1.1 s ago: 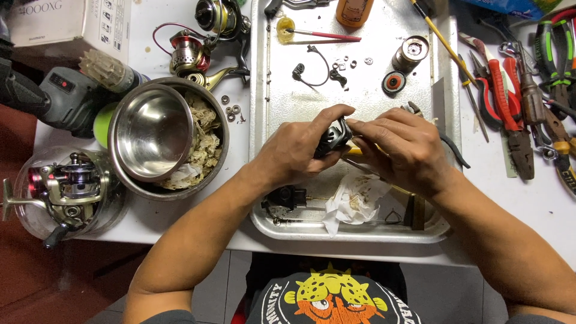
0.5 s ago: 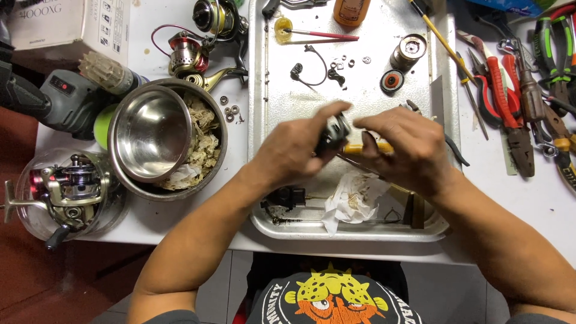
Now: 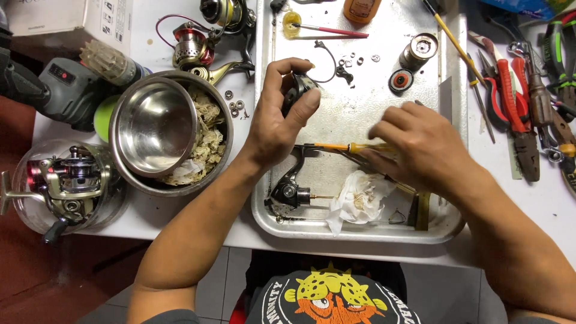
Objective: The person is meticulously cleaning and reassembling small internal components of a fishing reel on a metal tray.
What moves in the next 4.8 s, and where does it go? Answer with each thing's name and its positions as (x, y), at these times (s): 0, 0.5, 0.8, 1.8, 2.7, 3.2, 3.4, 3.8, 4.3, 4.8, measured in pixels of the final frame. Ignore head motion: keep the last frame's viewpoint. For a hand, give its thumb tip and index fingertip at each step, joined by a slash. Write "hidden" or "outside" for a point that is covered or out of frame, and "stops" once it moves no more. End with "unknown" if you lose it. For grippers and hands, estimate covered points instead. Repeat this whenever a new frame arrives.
black reel rotor: (301, 93) (305, 102) (302, 105) (316, 115) (322, 113) (323, 111) (323, 110) (323, 110) (328, 126) (329, 141)
thin screwdriver with clear handle: (378, 176) (371, 181) (400, 148) (385, 142) (383, 139) (378, 144) (374, 140) (376, 140) (403, 129) (394, 143)
crumpled stained white tissue: (359, 199) (359, 199) (385, 181) (358, 177) stops
left hand: (316, 95)/(309, 71) (323, 112)/(321, 81) (319, 117)/(322, 85) (335, 117)/(341, 93) (334, 121)/(343, 101) (325, 118)/(338, 97) (327, 118)/(338, 94) (320, 118)/(327, 76) (347, 143)/(350, 111) (351, 154)/(355, 133)
right hand: (363, 156)/(375, 141) (389, 193)/(400, 177) (413, 175)/(418, 163) (400, 151)/(384, 130) (399, 152)/(377, 131) (388, 151)/(368, 135) (389, 151)/(370, 130) (388, 152)/(369, 132) (404, 134)/(401, 127) (386, 146)/(393, 140)

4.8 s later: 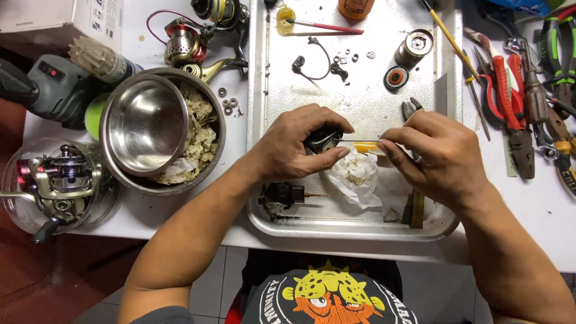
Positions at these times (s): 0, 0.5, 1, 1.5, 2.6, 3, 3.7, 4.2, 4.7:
black reel rotor: (322, 140) (323, 146) (323, 144) (323, 116) (332, 138) (329, 148) (329, 148) (306, 111) (311, 118)
thin screwdriver with clear handle: (387, 141) (385, 145) (384, 144) (366, 163) (364, 167) stops
small metallic cover plate: hidden hidden hidden hidden hidden (362, 160) (358, 151) (370, 51) (349, 45)
left hand: (344, 152)/(348, 131) (341, 153)/(347, 141) (346, 157)/(350, 138) (336, 135)/(343, 90) (344, 155)/(352, 115) (350, 169)/(353, 131) (351, 161)/(351, 133) (332, 124)/(319, 91) (333, 137)/(330, 98)
right hand: (380, 144)/(387, 138) (374, 147)/(381, 144) (374, 142)/(376, 145) (364, 165)/(371, 160) (371, 152)/(373, 154) (373, 170)/(374, 164) (359, 159)/(366, 146) (370, 53)/(391, 44) (348, 85)/(353, 85)

